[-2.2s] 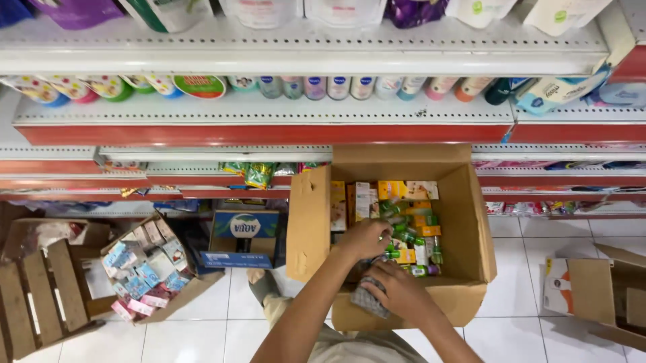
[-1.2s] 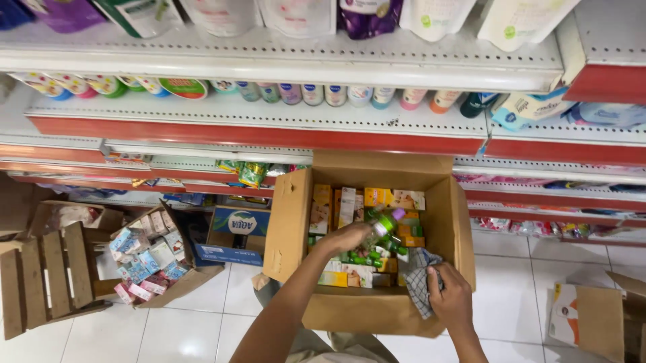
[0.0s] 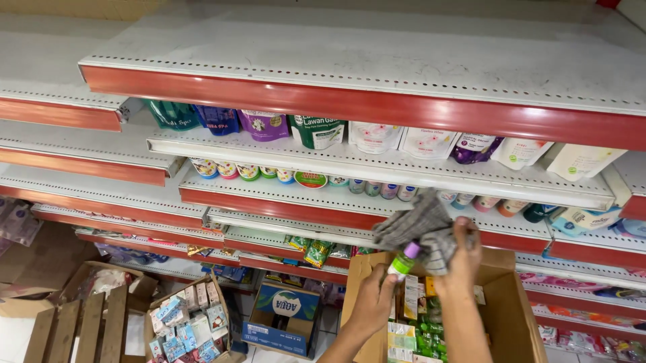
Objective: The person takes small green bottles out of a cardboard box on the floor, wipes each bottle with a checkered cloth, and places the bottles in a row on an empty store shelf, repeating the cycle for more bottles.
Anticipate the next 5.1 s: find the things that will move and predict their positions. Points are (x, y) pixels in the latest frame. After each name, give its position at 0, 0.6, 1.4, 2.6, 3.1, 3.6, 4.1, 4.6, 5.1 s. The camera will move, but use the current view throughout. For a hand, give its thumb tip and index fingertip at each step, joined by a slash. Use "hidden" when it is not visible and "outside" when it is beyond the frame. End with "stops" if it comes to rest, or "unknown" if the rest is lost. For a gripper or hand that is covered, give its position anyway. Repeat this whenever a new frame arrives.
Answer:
checkered cloth: (419, 230) (395, 284) (397, 320) hidden hidden hidden hidden hidden hidden
green bottle with purple cap: (402, 264) (390, 265) (390, 291) (283, 208) outside outside outside outside outside
left hand: (394, 273)/(393, 277) (394, 268)/(391, 282) (387, 265)/(390, 270) (269, 199)/(277, 173) outside outside outside outside outside
right hand: (452, 223)/(453, 223) (389, 278)/(403, 253) (408, 308)/(417, 304) (289, 233)/(293, 204) outside outside outside outside outside

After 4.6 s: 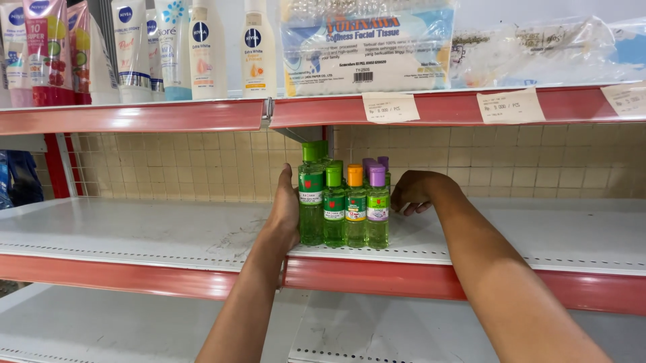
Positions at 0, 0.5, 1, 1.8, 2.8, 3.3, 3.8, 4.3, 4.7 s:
green bottle with purple cap: (386, 179) (379, 176) (370, 181) (368, 180) (365, 179) hidden hidden hidden hidden
left hand: (287, 165)/(328, 180) (284, 165)/(327, 178) (279, 164)/(315, 181) (286, 164)/(319, 171) (280, 164)/(314, 172) (266, 157)/(304, 163) outside/(334, 360) outside outside
right hand: (395, 206)/(396, 209) (384, 206)/(389, 205) (389, 208)/(385, 196) (387, 207)/(385, 198) (384, 208)/(384, 199) (401, 194)/(405, 196) outside outside outside

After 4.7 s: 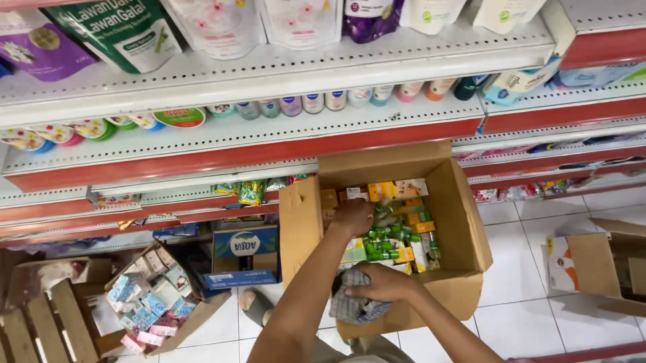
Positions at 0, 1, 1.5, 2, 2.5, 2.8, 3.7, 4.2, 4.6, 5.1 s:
checkered cloth: (353, 297) (392, 245) (361, 238) (357, 250) (433, 249) (414, 278) hidden hidden hidden hidden
tiny green bottle with white cap: hidden (378, 217) (369, 220) (360, 223) (350, 225) (340, 210) (95, 163) hidden hidden hidden
left hand: (368, 218)/(368, 213) (367, 206)/(374, 205) (354, 231)/(358, 220) (351, 243)/(364, 236) (350, 233)/(355, 224) (338, 218)/(344, 208) (110, 190)/(75, 166) unknown
right hand: (347, 293)/(354, 274) (399, 234)/(407, 207) (366, 217)/(371, 212) (367, 223)/(368, 230) (435, 233)/(439, 217) (411, 268)/(426, 238) (155, 162)/(146, 141) unknown

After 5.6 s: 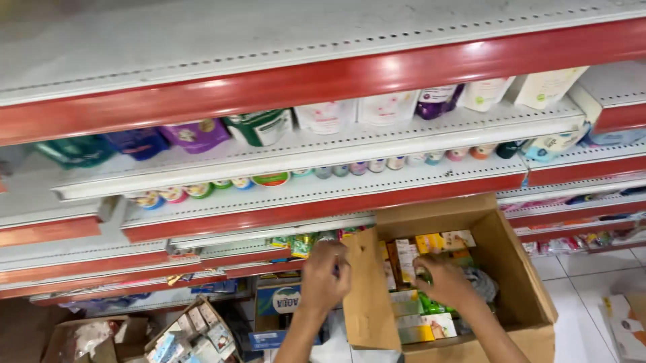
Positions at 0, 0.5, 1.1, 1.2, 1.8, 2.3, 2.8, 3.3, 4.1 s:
checkered cloth: (480, 286) (459, 287) (494, 261) (499, 268) (526, 280) (532, 280) (524, 275) (524, 274) (534, 278)
left hand: (343, 255)/(345, 249) (407, 298)/(414, 280) (401, 299)/(406, 293) (404, 297)/(410, 288) (428, 259)/(427, 259) (407, 256)/(405, 266) (422, 286)/(421, 283) (437, 294)/(425, 298) (429, 289)/(424, 277)
right hand: (410, 282)/(413, 267) (465, 306)/(457, 274) (512, 275)/(510, 265) (524, 276)/(520, 266) (555, 287)/(551, 282) (563, 287)/(560, 281) (554, 282)/(550, 276) (554, 281)/(549, 277) (568, 283)/(559, 276)

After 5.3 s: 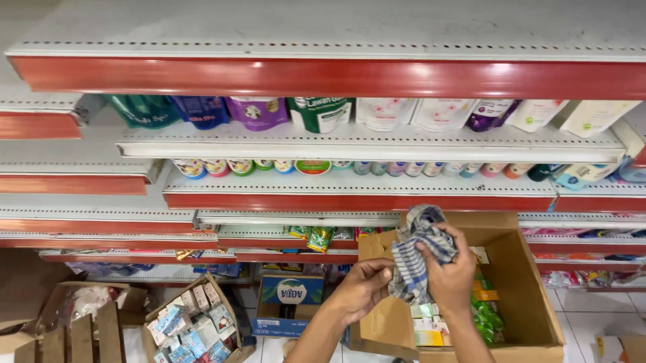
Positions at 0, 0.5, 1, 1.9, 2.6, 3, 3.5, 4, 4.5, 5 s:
checkered cloth: (418, 252) (366, 245) (372, 261) (392, 331) stops
small green bottle with green cap: hidden (373, 217) (365, 224) (349, 238) (225, 147) outside outside outside outside outside
left hand: (391, 270)/(401, 266) (348, 234)/(349, 244) (366, 219)/(380, 222) (347, 223)/(360, 217) (223, 164)/(229, 130) outside outside outside outside outside
right hand: (419, 246)/(435, 228) (376, 231)/(378, 223) (377, 268)/(388, 237) (392, 309)/(400, 280) (262, 175)/(267, 141) outside outside outside outside outside

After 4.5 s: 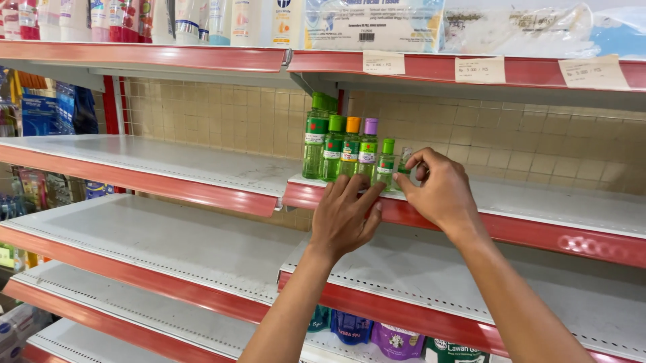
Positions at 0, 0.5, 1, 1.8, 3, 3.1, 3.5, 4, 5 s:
left hand: (378, 204)/(382, 183) (378, 205)/(385, 182) (377, 206)/(380, 185) (377, 206)/(377, 187) (378, 205)/(380, 187) (378, 206)/(380, 187) (377, 223)/(380, 193) outside outside
right hand: (397, 179)/(414, 166) (389, 180)/(396, 172) (385, 180)/(389, 174) (386, 179)/(390, 172) (399, 186)/(400, 178) (400, 187)/(400, 177) (442, 166)/(446, 156) outside outside

